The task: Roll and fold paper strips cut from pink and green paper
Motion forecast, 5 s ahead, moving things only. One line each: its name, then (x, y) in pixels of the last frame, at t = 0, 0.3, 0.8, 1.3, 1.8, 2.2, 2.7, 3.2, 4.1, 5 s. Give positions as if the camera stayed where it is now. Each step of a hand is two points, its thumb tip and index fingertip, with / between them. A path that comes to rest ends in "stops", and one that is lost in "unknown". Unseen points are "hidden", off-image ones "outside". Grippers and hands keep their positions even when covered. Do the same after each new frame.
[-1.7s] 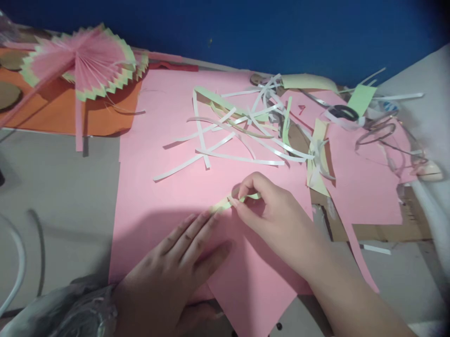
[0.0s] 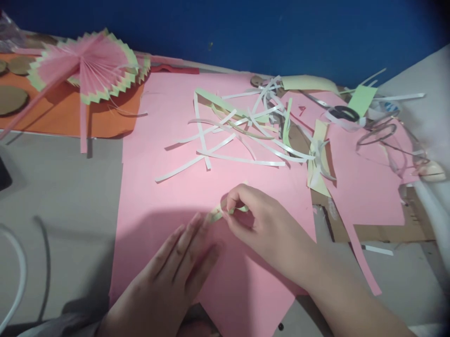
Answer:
left hand: (220, 318)/(221, 244) (220, 296)/(218, 226) (222, 303)/(220, 227) (224, 306)/(222, 230) (223, 307)/(223, 229) (217, 310)/(217, 241) (218, 319)/(215, 242) (219, 315)/(216, 241) (219, 316)/(216, 241) (216, 294)/(213, 237)
right hand: (235, 212)/(237, 217) (235, 213)/(234, 218) (236, 213)/(239, 217) (233, 220)/(235, 225) (233, 208)/(222, 193) (233, 207)/(219, 193) (233, 210)/(216, 197) (230, 208)/(219, 203) (235, 206)/(235, 216) (232, 207)/(235, 218)

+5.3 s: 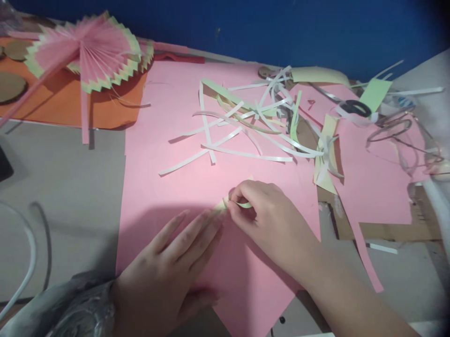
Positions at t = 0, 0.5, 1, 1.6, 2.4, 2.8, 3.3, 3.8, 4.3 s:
light green paper strip: (219, 209) (219, 208) (218, 209) (211, 217) (220, 207) (222, 205) (225, 203) (222, 204) (219, 206)
left hand: (221, 288)/(224, 231) (220, 293)/(225, 232) (222, 293)/(226, 229) (219, 285)/(210, 261) (222, 294)/(224, 221) (220, 290)/(222, 221) (225, 271)/(229, 212) (228, 269)/(231, 208) (223, 273)/(228, 221)
right hand: (236, 202)/(239, 213) (236, 201)/(236, 210) (234, 200)/(239, 210) (233, 199)/(242, 211) (234, 200)/(238, 207) (239, 194)/(242, 203) stops

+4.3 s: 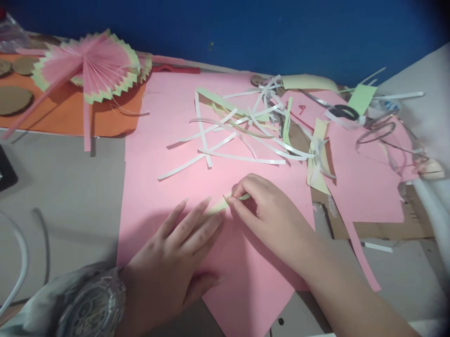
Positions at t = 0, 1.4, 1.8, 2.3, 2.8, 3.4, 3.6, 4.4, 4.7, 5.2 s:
left hand: (221, 274)/(225, 223) (222, 271)/(230, 223) (221, 269)/(228, 221) (219, 268)/(231, 226) (222, 269)/(232, 223) (221, 293)/(220, 235) (221, 300)/(218, 241) (224, 292)/(227, 236) (223, 295)/(226, 235) (227, 300)/(224, 229)

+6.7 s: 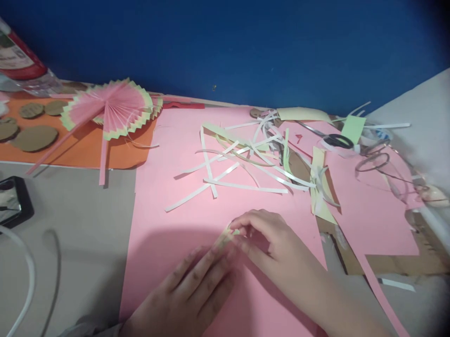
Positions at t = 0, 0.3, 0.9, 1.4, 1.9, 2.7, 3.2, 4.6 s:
pink paper sheet: (240, 295) (239, 293) (238, 298) (242, 303) (239, 302) (238, 304) (244, 305) (248, 306)
light green paper strip: (222, 240) (221, 238) (221, 241) (222, 240) (224, 235) (219, 242) (214, 252) (208, 258)
left hand: (214, 302)/(233, 273) (214, 297)/(233, 272) (220, 315)/(235, 273) outside/(230, 270) outside/(230, 260) outside/(235, 279) outside/(244, 297) outside/(254, 324)
right hand: (239, 232)/(234, 234) (239, 234)/(238, 239) (240, 229)/(240, 237) (241, 229)/(239, 237) (240, 226)/(237, 231) (229, 226)/(232, 215) (235, 225)/(232, 216) (233, 218)/(234, 203)

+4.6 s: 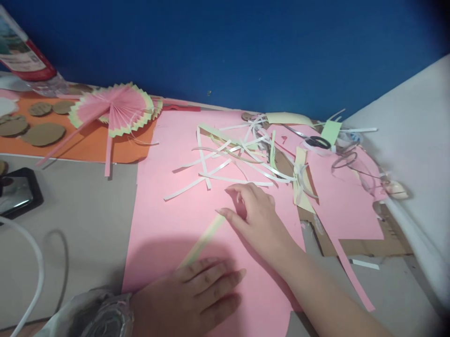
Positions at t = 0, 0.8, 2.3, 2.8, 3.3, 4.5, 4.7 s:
pink paper sheet: (236, 279) (233, 254) (195, 203) (198, 220) (236, 249) (239, 252) (239, 256)
light green paper strip: (202, 242) (198, 221) (231, 216) (229, 233) hidden hidden hidden
pale yellow-green paper strip: hidden hidden hidden hidden hidden (265, 148) (240, 237)
left hand: (220, 315)/(241, 296) (218, 286)/(228, 272) unknown
right hand: (224, 207)/(226, 195) (234, 207)/(230, 199) (244, 281)/(229, 266) (254, 200)/(255, 219) (234, 209)/(227, 212) (339, 176)/(301, 155) (326, 179)/(285, 176)

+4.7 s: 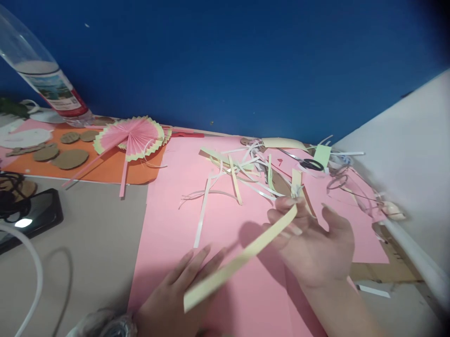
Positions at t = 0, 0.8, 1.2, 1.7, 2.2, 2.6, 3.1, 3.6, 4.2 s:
pink paper sheet: (243, 279) (244, 285) (244, 291) stops
pale yellow-green paper strip: (243, 257) (187, 256) (184, 228) (212, 244) (228, 261) (273, 230) (273, 235) (280, 236) (224, 234)
left hand: (221, 317)/(225, 267) (218, 328)/(232, 283) (199, 273)/(208, 262) (208, 283)/(208, 306) (216, 309)/outside (215, 298)/(218, 304) (215, 291)/(218, 300) (216, 284)/(218, 298) (210, 274)/(210, 288)
right hand: (318, 203)/(280, 200) (239, 232)/(220, 232) (226, 313)/(202, 278) (226, 280)/(222, 261) (215, 298)/(231, 299) (233, 247)/(244, 268) (229, 255)/(241, 272) (231, 252)/(243, 271) (233, 259)/(227, 250)

